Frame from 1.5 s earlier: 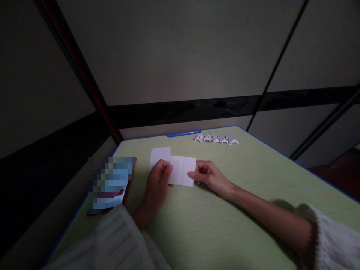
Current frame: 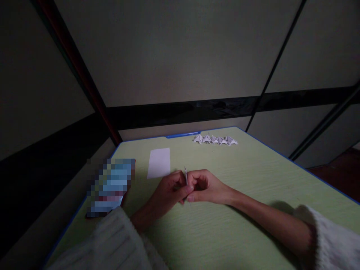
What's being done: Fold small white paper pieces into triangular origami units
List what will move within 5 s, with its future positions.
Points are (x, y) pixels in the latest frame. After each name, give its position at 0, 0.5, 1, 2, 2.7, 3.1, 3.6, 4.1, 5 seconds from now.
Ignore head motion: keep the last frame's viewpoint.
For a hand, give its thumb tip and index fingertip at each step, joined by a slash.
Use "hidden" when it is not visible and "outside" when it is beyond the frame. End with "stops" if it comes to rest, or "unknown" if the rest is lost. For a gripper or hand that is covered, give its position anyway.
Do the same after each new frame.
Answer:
white folded paper: (186, 181) (186, 182) (187, 185) (189, 185) (183, 165) (179, 161) (178, 161) (198, 197) (193, 182)
left hand: (193, 187)/(188, 191) (193, 187)/(187, 191) (192, 186)/(190, 190) (192, 187)/(192, 191) (174, 169)/(172, 175) (160, 161)/(161, 169) (160, 161)/(161, 167) (181, 176)/(180, 182) (183, 181)/(184, 176)
right hand: (188, 202)/(195, 191) (188, 204)/(192, 192) (188, 199)/(194, 192) (188, 203)/(194, 194) (195, 164)/(201, 171) (199, 159)/(205, 168) (200, 159)/(206, 167) (190, 174)/(194, 177) (195, 170)/(192, 165)

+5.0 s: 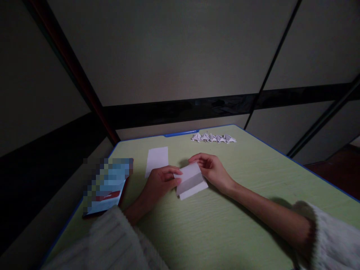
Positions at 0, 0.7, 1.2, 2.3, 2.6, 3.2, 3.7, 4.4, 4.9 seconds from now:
white folded paper: (191, 180) (185, 179) (182, 182) (177, 176) (178, 184) (183, 201) (180, 201) (181, 166) (183, 169)
left hand: (181, 179)/(182, 174) (177, 170)/(176, 176) (176, 170)/(176, 175) (186, 177)/(183, 179) (184, 176)/(185, 174) (194, 187)/(183, 177) (195, 193)/(183, 183) (186, 179)/(177, 163) (181, 177)/(182, 180)
right hand: (193, 168)/(190, 163) (186, 172)/(185, 173) (188, 180)/(177, 174) (177, 190)/(179, 190) (182, 190)/(178, 186) (185, 184)/(189, 181) (190, 192)/(193, 188) (189, 163)/(193, 167) (186, 171)/(192, 175)

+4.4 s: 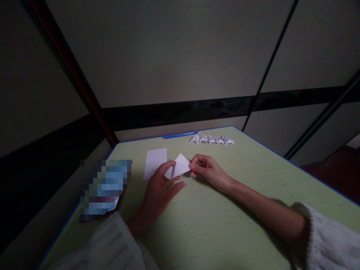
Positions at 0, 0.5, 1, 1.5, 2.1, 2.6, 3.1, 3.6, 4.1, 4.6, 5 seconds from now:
white folded paper: (179, 167) (181, 170) (182, 171) (184, 169) (183, 171) (183, 175) (180, 184) (182, 190) (185, 179) (194, 191) (194, 190)
left hand: (185, 180)/(176, 164) (179, 178)/(181, 181) (179, 176)/(179, 179) (180, 177)/(180, 176) (180, 177)/(177, 180) (182, 177)/(178, 177) (180, 175)/(182, 181) (183, 181)/(179, 189) (178, 175)/(176, 184) (190, 191)/(184, 199) (188, 189)/(182, 199)
right hand: (188, 165)/(192, 169) (185, 172)/(191, 177) (183, 172)/(188, 180) (187, 168)/(190, 173) (187, 170)/(189, 174) (186, 173)/(190, 178) (183, 179)/(187, 184) (184, 183)/(189, 187) (184, 169)/(190, 172) (185, 169)/(193, 179) (186, 167)/(193, 180)

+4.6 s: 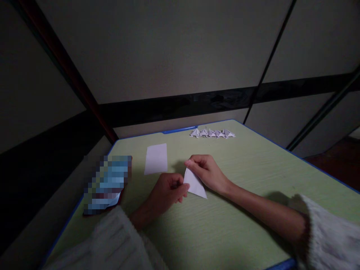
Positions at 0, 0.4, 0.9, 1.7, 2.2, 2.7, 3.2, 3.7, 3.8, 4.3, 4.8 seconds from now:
white folded paper: (193, 184) (193, 183) (183, 173) (184, 171) (178, 164) (178, 164) (182, 189) (172, 174) (166, 169) (183, 184) (199, 183)
left hand: (190, 185)/(184, 193) (188, 183)/(182, 192) (185, 179)/(179, 188) (183, 176)/(176, 186) (174, 168)/(171, 181) (177, 170)/(173, 180) (182, 176)/(178, 185) (164, 161)/(162, 172) (163, 160)/(162, 170) (179, 171)/(180, 179) (182, 175)/(182, 184)
right hand: (184, 164)/(193, 173) (185, 161)/(193, 174) (180, 175)/(183, 162) (181, 168)/(190, 176) (182, 167)/(190, 180) (185, 166)/(191, 175) (181, 180)/(191, 187) (191, 171)/(193, 178) (194, 165)/(196, 172) (184, 181)/(193, 184) (200, 176)/(204, 180)

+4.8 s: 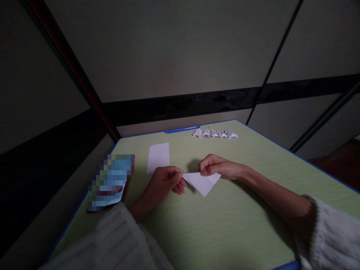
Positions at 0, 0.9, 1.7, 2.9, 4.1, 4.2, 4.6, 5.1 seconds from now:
white folded paper: (202, 182) (197, 179) (189, 167) (185, 166) (177, 166) (176, 166) (176, 166) (178, 168)
left hand: (185, 174)/(185, 183) (185, 174)/(187, 171) (178, 164)/(177, 174) (176, 162)/(174, 175) (177, 163)/(177, 175) (175, 162)/(176, 174) (177, 164)/(176, 175) (181, 167)/(179, 177)
right hand: (204, 176)/(207, 179) (196, 172)/(200, 175) (195, 156)/(202, 167) (194, 160)/(204, 171) (191, 165)/(193, 158) (189, 178)/(189, 162) (188, 181)/(180, 178) (187, 177)/(186, 174)

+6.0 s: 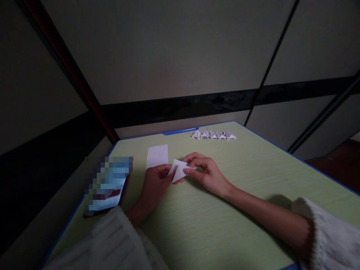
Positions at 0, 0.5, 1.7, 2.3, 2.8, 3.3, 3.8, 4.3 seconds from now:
white folded paper: (179, 170) (181, 174) (182, 178) (182, 181) (184, 175) (186, 172) stops
left hand: (183, 173)/(182, 174) (181, 172)/(182, 176) (184, 173)/(184, 181) (184, 173)/(182, 185) (189, 177)/(185, 181) (187, 178)/(182, 185) (187, 182)/(187, 187) (189, 181)/(187, 186)
right hand: (185, 170)/(189, 175) (185, 171)/(188, 176) (187, 173)/(190, 178) (187, 177)/(189, 176) (186, 170)/(191, 176) (186, 167)/(193, 173) (184, 184)/(188, 182) (194, 174)/(192, 164)

